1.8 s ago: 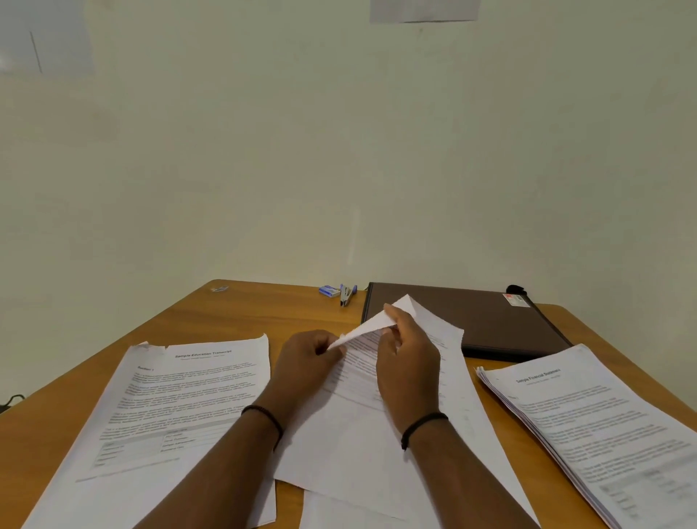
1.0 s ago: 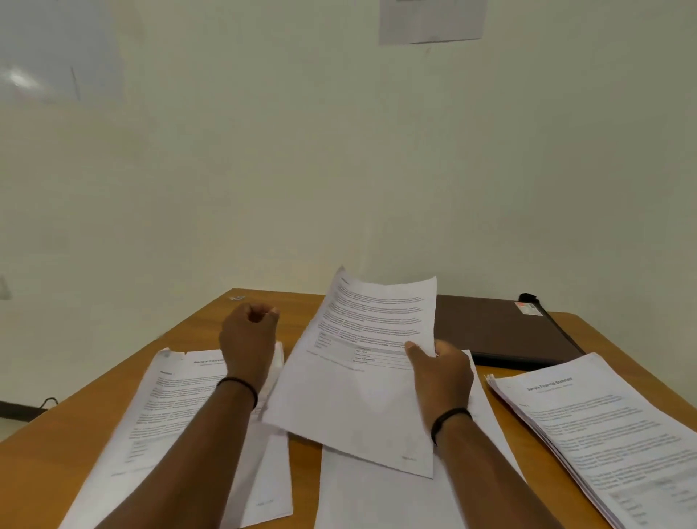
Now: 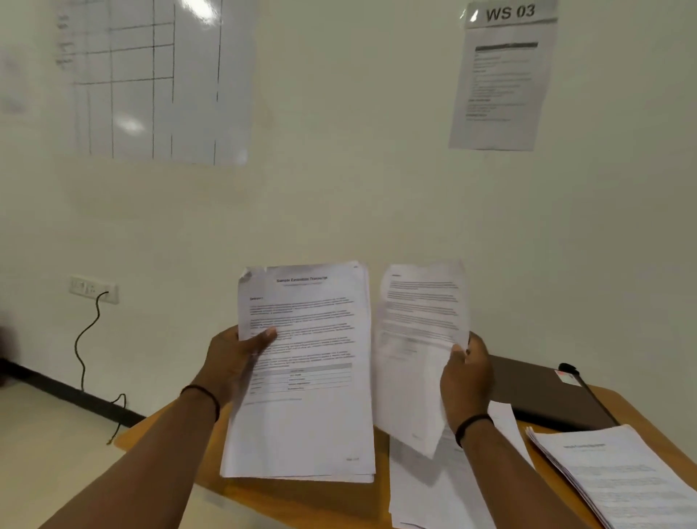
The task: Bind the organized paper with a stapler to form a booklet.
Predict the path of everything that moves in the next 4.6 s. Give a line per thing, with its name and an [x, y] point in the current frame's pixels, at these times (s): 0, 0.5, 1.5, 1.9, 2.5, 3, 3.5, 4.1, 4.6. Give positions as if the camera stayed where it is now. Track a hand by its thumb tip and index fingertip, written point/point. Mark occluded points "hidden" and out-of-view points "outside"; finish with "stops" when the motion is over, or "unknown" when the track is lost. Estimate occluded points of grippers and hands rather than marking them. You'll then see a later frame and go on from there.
paper stack with title page: [304, 369] [326, 395] [298, 422] stops
bunch of loose printed sheets: [446, 480] [446, 480] [465, 445] [476, 437] [474, 439] [479, 431] [523, 320] [531, 431] [537, 457]
left hand: [278, 333]/[276, 328] [303, 349]/[282, 344] [412, 397]/[409, 399] [416, 396]/[420, 391] [418, 397]/[420, 388] [410, 384]/[415, 390] [412, 307]/[402, 308] [401, 368]/[411, 383] [441, 411]/[427, 418]
right hand: [459, 347]/[451, 333] [383, 353]/[367, 352] [430, 391]/[438, 411] [414, 388]/[437, 403] [443, 397]/[443, 407] [453, 392]/[457, 382] [441, 391]/[439, 404] [542, 397]/[546, 403] [549, 439]/[552, 445]

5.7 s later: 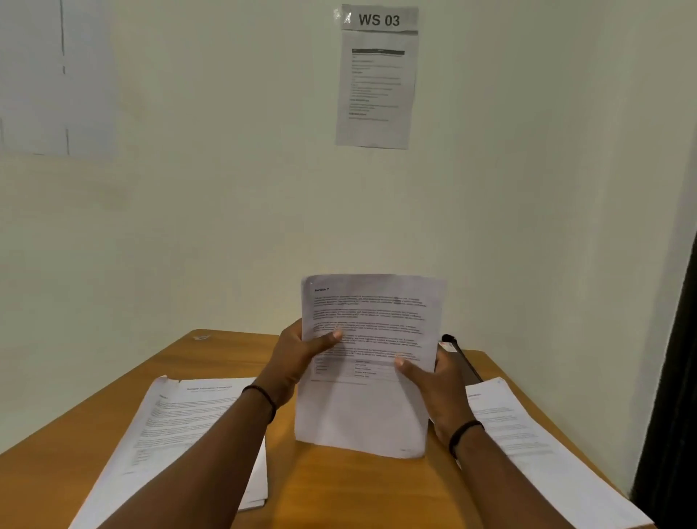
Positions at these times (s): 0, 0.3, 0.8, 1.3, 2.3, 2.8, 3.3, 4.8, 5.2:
paper stack with title page: [180, 436] [180, 436] [195, 446] [211, 337] [297, 362] [300, 366] [300, 367] [305, 383] [336, 430]
bunch of loose printed sheets: [367, 363] [359, 371] [291, 366] [312, 338] hidden hidden hidden hidden hidden
left hand: [343, 335]/[341, 321] [278, 321]/[273, 353] [173, 424]/[142, 430] [168, 318]/[176, 308] [268, 328]/[269, 328] [256, 287]/[268, 291] [256, 271]/[274, 278] [243, 325]/[254, 327] [246, 383]/[261, 387]
right hand: [394, 360]/[403, 348] [389, 355]/[392, 343] [326, 348]/[330, 339] [328, 322]/[320, 318] [324, 338]/[329, 334] [332, 326]/[340, 322] [273, 273]/[281, 269] [335, 355]/[333, 349] [352, 392]/[356, 389]

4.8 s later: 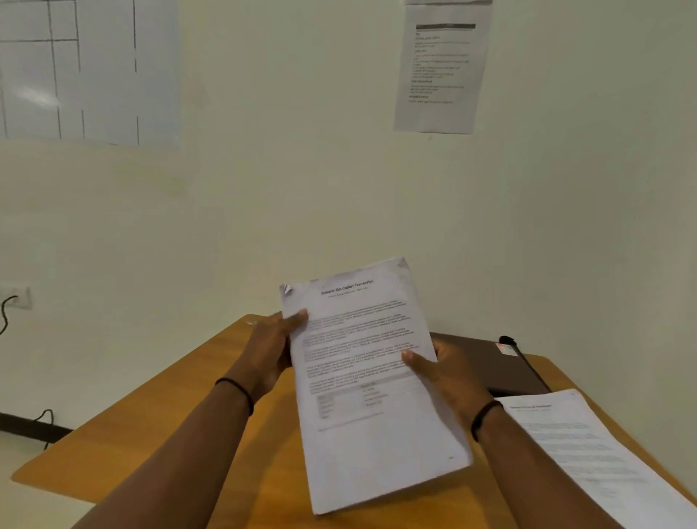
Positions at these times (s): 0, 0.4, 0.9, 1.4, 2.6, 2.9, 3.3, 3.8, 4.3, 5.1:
paper stack with title page: [368, 380] [397, 430] [397, 434] [386, 436] [389, 438] [400, 433] [392, 427] [392, 432] [398, 434] [398, 432]
left hand: [306, 316]/[315, 318] [306, 373]/[319, 379] [294, 391]/[308, 395] [310, 349]/[329, 378] [306, 345]/[331, 378] [307, 343]/[333, 374] [306, 342]/[332, 373] [305, 339]/[333, 370] [306, 343]/[336, 377] [306, 344]/[338, 377]
right hand: [402, 353]/[398, 347] [413, 392]/[417, 389] [309, 410]/[320, 416] [307, 460]/[316, 460] [325, 394]/[331, 380] [338, 393]/[331, 391] [302, 408]/[304, 406] [350, 374]/[340, 363] [310, 407]/[311, 415] [306, 412]/[309, 413]

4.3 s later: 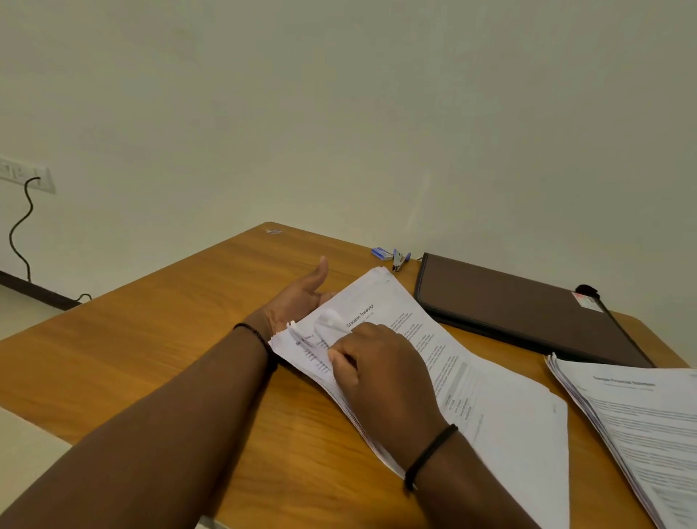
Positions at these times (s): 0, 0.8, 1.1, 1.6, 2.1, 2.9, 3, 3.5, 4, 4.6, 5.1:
paper stack with title page: [444, 395] [446, 394] [447, 392] [450, 400] [457, 402] [461, 407] [458, 405] [459, 408] [464, 407] stops
left hand: [331, 259]/[366, 307] [331, 261]/[370, 308] [329, 260]/[366, 307] [330, 263]/[366, 310] [329, 262]/[369, 309] [334, 262]/[371, 311] [334, 261]/[372, 311] [335, 262]/[377, 310] [340, 262]/[380, 311] stops
right hand: [327, 343]/[329, 352] [320, 350]/[325, 350] [341, 333]/[354, 327] [301, 376]/[315, 354] [311, 360]/[323, 351] [360, 331]/[352, 323] [308, 366]/[327, 337] [315, 362]/[332, 362] [351, 342]/[340, 335] [321, 364]/[348, 376] [370, 336]/[354, 329]

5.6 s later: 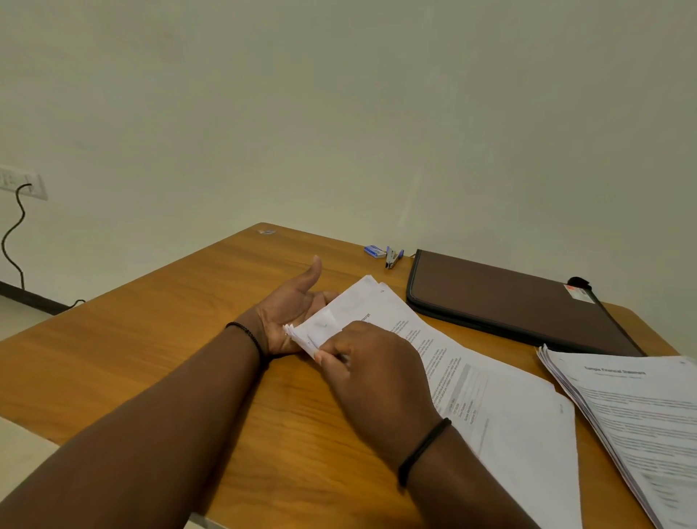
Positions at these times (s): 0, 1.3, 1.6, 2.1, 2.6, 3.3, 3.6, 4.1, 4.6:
paper stack with title page: [449, 395] [450, 396] [448, 396] [448, 391] [455, 396] [451, 392] [476, 394] [438, 369] [445, 222]
left hand: [324, 257]/[368, 304] [324, 255]/[359, 305] [326, 258]/[362, 306] [327, 258]/[368, 307] [326, 258]/[367, 303] [325, 256]/[367, 301] [357, 294]/[385, 299] [362, 313]/[366, 293] [400, 120]/[401, 118]
right hand: [312, 343]/[312, 337] [311, 342]/[318, 344] [333, 322]/[340, 323] [300, 356]/[315, 335] [315, 332]/[339, 353] [324, 335]/[319, 309] [407, 296]/[421, 268] [428, 302]/[433, 288] [517, 192]/[529, 181]

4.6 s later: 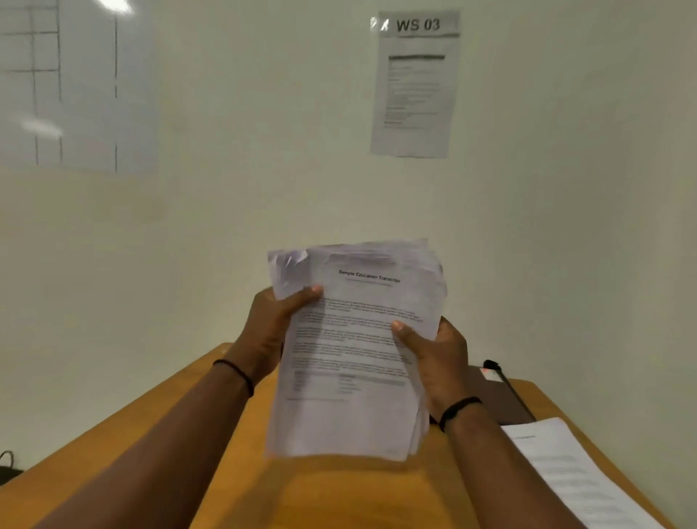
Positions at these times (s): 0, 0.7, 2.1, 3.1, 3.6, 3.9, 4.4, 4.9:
paper stack with title page: [354, 349] [349, 409] [342, 409] [331, 408] [300, 517] [297, 512] [294, 514] [273, 481]
left hand: [318, 294]/[320, 290] [320, 328]/[324, 340] [286, 288]/[304, 292] [279, 278]/[283, 309] [248, 427]/[243, 428] [329, 414]/[315, 426] [317, 410]/[309, 422] [297, 392]/[288, 403]
right hand: [392, 327]/[401, 317] [384, 359]/[393, 350] [405, 304]/[414, 319] [405, 295]/[403, 300] [352, 423]/[350, 430] [332, 420]/[334, 429] [341, 410]/[334, 420] [327, 375]/[327, 355]

